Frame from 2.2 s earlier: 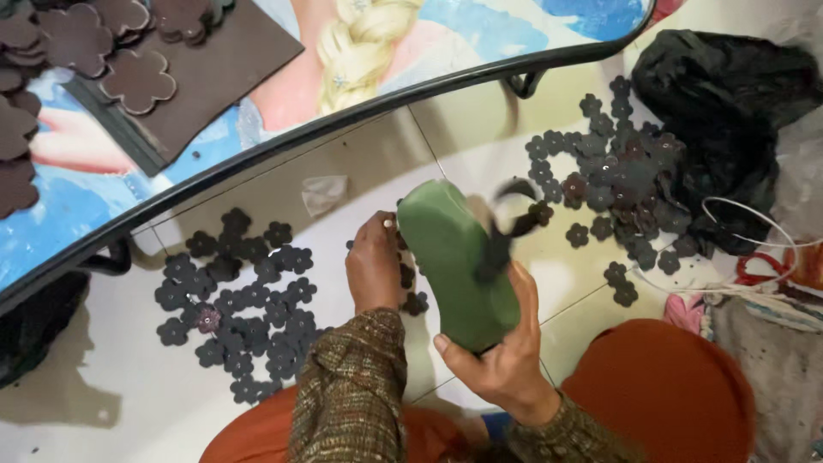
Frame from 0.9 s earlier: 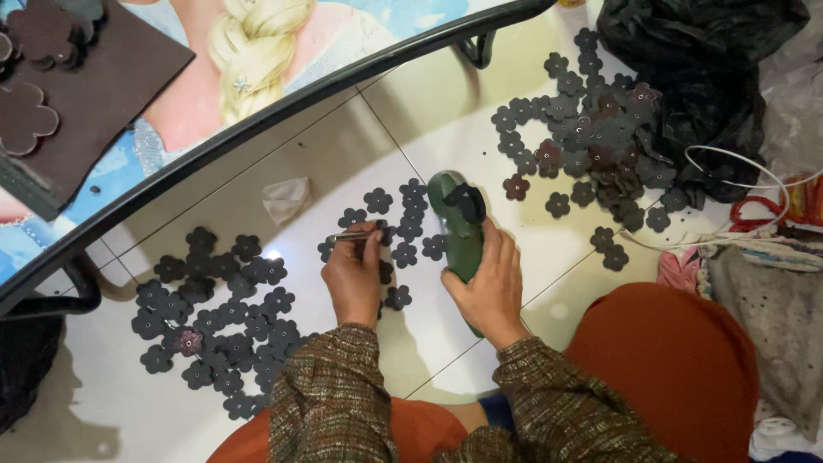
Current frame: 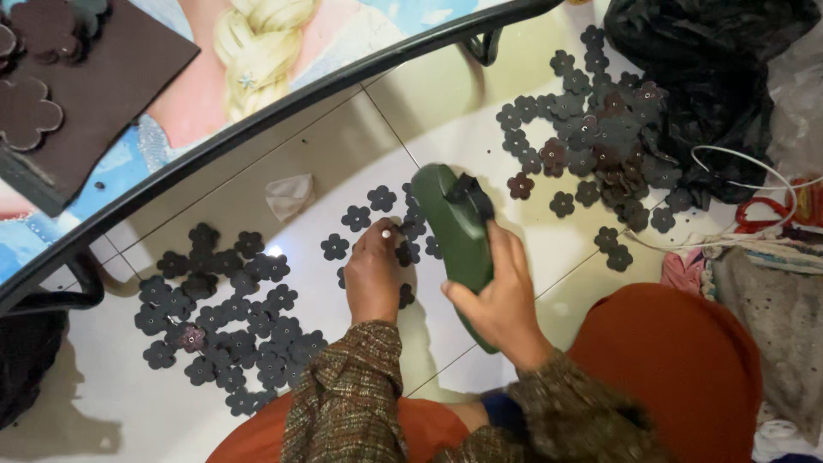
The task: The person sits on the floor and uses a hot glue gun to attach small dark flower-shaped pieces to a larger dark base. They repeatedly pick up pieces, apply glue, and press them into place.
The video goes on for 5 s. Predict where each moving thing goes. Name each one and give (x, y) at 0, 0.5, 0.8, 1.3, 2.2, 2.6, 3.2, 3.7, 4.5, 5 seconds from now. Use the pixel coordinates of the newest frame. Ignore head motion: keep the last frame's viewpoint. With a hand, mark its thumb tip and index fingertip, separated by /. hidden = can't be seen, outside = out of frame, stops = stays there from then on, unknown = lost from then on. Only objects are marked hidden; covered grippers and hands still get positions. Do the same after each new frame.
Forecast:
green plastic shoe last with black strap: (463, 247) (430, 265) (421, 264) (469, 234) (468, 234) (459, 235) (438, 217) (490, 233) (482, 228) (482, 228)
thin metal punch rod: (388, 234) (373, 223) (363, 217) (348, 206) (355, 196) (376, 191) (381, 192) (329, 218) (347, 279) (350, 278)
left hand: (390, 231)/(386, 221) (384, 245)/(384, 228) (385, 246)/(387, 229) (375, 203)/(369, 196) (377, 194)/(373, 194) (386, 193)/(380, 191) (384, 200)/(381, 192) (354, 212)/(351, 203) (373, 276)/(366, 265) (374, 276)/(367, 265)
right hand: (450, 287)/(491, 225) (437, 328)/(466, 246) (434, 321)/(453, 242) (457, 266)/(495, 206) (455, 267)/(494, 208) (449, 276)/(488, 207) (428, 284)/(469, 200) (470, 254)/(514, 200) (466, 254)/(510, 206) (465, 254)/(509, 205)

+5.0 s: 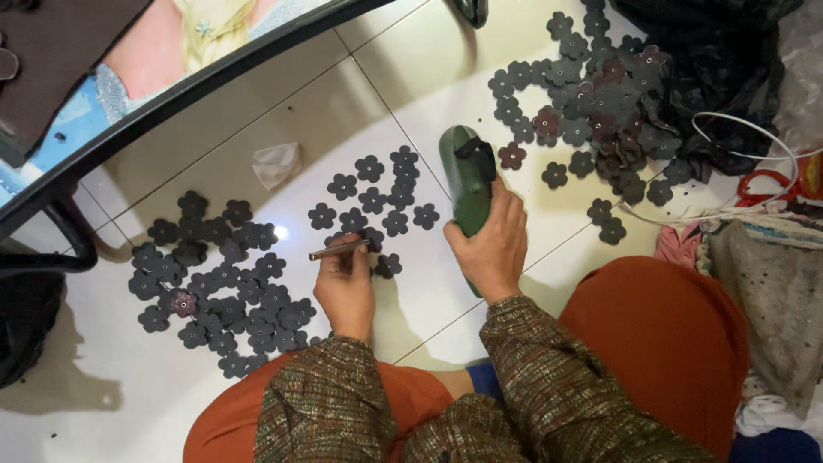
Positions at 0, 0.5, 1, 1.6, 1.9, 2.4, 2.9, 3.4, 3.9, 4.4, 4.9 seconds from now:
green plastic shoe last with black strap: (469, 199) (469, 198) (469, 199) (426, 283) (426, 289) (479, 241) (461, 237) (458, 237) (459, 246) (448, 303) (491, 271)
thin metal punch rod: (337, 250) (338, 249) (351, 246) (348, 252) (347, 254) (345, 259) (360, 267) (360, 266) (395, 270) (367, 268) (340, 266)
left hand: (361, 248)/(355, 237) (361, 246)/(355, 238) (366, 246)/(363, 242) (377, 250)/(370, 226) (369, 253)/(371, 232) (370, 253)/(366, 243) (382, 266)/(378, 258) (384, 267)/(380, 258) (391, 277)/(391, 261) (390, 277)/(395, 259) (358, 266)/(354, 261)
right hand: (452, 226)/(497, 175) (453, 225)/(497, 178) (451, 225)/(497, 176) (436, 344)/(448, 255) (429, 340)/(455, 257) (459, 260)/(488, 210) (444, 262)/(486, 201) (443, 263)/(484, 202) (446, 275)/(483, 206) (457, 360)/(474, 279) (476, 300)/(496, 246)

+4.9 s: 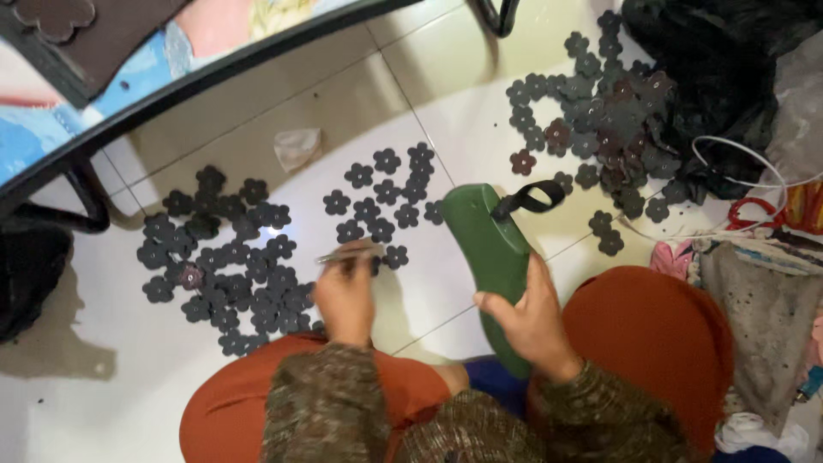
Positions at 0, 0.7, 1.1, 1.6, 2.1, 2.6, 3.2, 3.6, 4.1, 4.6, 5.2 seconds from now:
green plastic shoe last with black strap: (496, 268) (477, 249) (475, 249) (473, 248) (472, 249) (470, 246) (422, 270) (444, 259) (463, 235) stops
thin metal punch rod: (347, 255) (336, 267) (327, 251) (323, 247) (331, 247) (351, 242) (365, 237) (360, 237) (374, 229) (382, 221) (386, 219)
small dark leather flower: (370, 265) (368, 264) (362, 242) stops
left hand: (365, 256)/(361, 252) (360, 267)/(356, 259) (356, 248)/(350, 245) (349, 243)/(345, 238) (353, 246)/(349, 239) (360, 244)/(358, 236) (362, 242)/(363, 231) (367, 238)/(366, 231) (402, 220)/(399, 210) stops
right hand: (480, 295)/(503, 244) (459, 270)/(502, 216) (457, 271)/(501, 214) (455, 273)/(501, 217) (454, 272)/(501, 217) (456, 274)/(494, 214) (420, 332)/(449, 251) (431, 304)/(461, 240) (446, 257)/(494, 212) stops

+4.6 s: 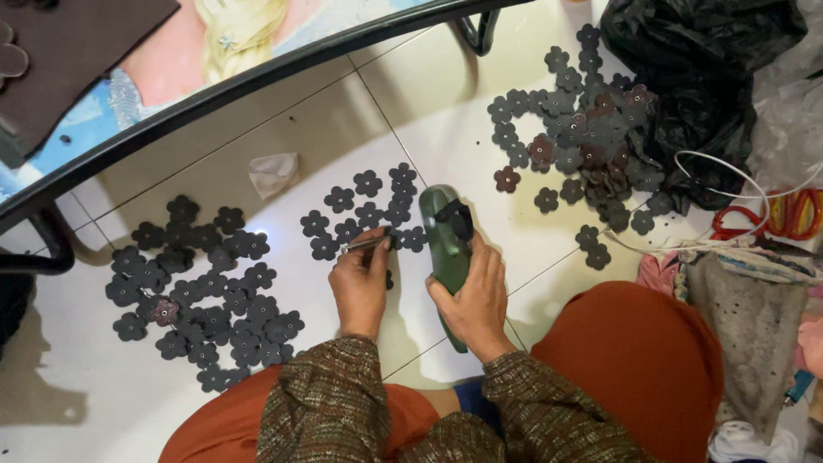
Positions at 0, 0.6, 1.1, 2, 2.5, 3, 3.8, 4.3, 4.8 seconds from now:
green plastic shoe last with black strap: (447, 257) (447, 257) (448, 257) (438, 277) (461, 255) (457, 254) (480, 251) (478, 284) (477, 253)
thin metal punch rod: (365, 244) (369, 243) (387, 245) (391, 245) (394, 244) (389, 244) (423, 247) (396, 241) (370, 236)
left hand: (386, 243)/(383, 231) (387, 245)/(385, 233) (391, 245)/(390, 233) (387, 251)/(388, 237) (412, 243)/(409, 232) (407, 247)/(407, 233) (413, 253)/(422, 234) (411, 258)/(416, 240) (392, 231)/(389, 220)
right hand: (430, 282)/(474, 231) (431, 283)/(475, 232) (432, 280)/(476, 228) (438, 323)/(462, 247) (443, 273)/(489, 223) (439, 275)/(486, 224) (467, 301)/(508, 228) (463, 338)/(511, 251) (461, 265)/(487, 227)

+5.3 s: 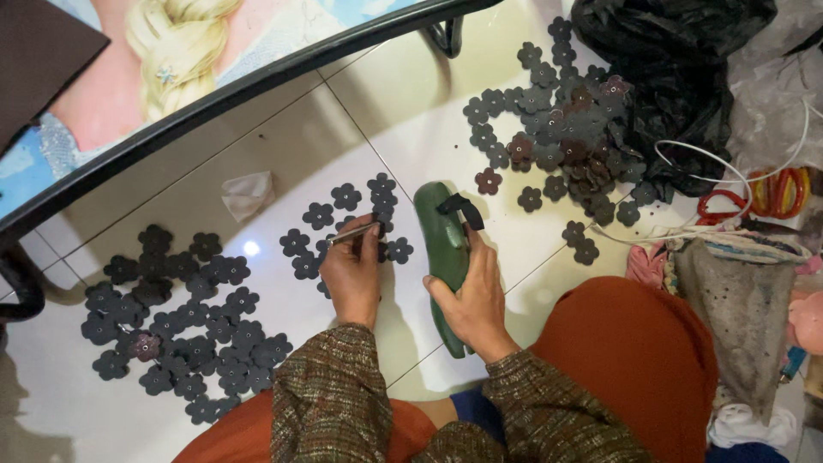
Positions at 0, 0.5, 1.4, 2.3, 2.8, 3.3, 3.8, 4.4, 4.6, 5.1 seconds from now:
green plastic shoe last with black strap: (445, 257) (444, 259) (416, 259) (456, 244) (452, 245) (451, 244) (509, 271) (441, 244) (467, 232) (438, 238)
thin metal punch rod: (352, 233) (352, 233) hidden (337, 210) (356, 207) (368, 206) (389, 202) (384, 208) (369, 240) (352, 191)
left hand: (374, 228)/(371, 218) (375, 231)/(372, 221) (376, 248)/(378, 226) (362, 205)/(356, 195) (377, 203)/(371, 196) (381, 204)/(378, 199) (385, 206)/(384, 195) (382, 216)/(382, 202) (376, 242)/(374, 238) (376, 190)/(374, 181)
right hand: (429, 279)/(472, 226) (427, 281)/(472, 228) (425, 323)/(447, 241) (438, 261)/(484, 218) (433, 266)/(481, 221) (433, 269)/(480, 221) (445, 306)/(482, 242) (434, 283)/(459, 218) (454, 252)/(485, 200) (422, 262)/(463, 209)

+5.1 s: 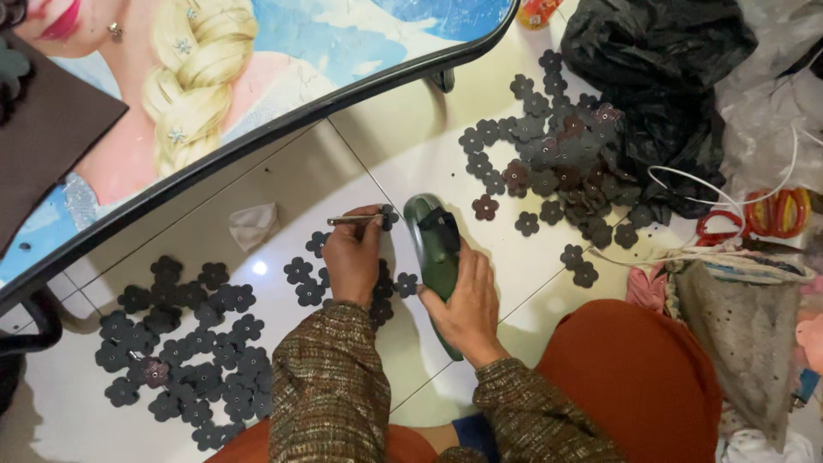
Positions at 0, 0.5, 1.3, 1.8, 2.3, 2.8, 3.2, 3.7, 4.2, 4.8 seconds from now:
green plastic shoe last with black strap: (437, 265) (436, 266) (474, 258) (436, 243) (471, 261) (442, 274) (421, 314) (447, 308) (458, 293) (441, 262)
thin metal punch rod: (354, 220) (353, 217) (388, 210) (341, 232) (289, 256) (265, 270) (277, 268) (279, 268) (272, 266) (269, 268)
left hand: (377, 218)/(375, 209) (380, 219)/(377, 212) (386, 216)/(387, 210) (385, 222)/(386, 216) (331, 255)/(326, 248) (290, 269)/(304, 261) (291, 273)/(308, 272) (290, 272)/(308, 266) (285, 272)/(304, 268) (283, 272)/(299, 264)
right hand: (422, 288)/(461, 236) (421, 291)/(464, 238) (446, 325)/(450, 275) (423, 304)/(475, 230) (493, 243)/(450, 253) (426, 293)/(456, 231) (418, 360)/(437, 289) (433, 343)/(451, 290) (449, 304)/(450, 284) (429, 277)/(438, 250)

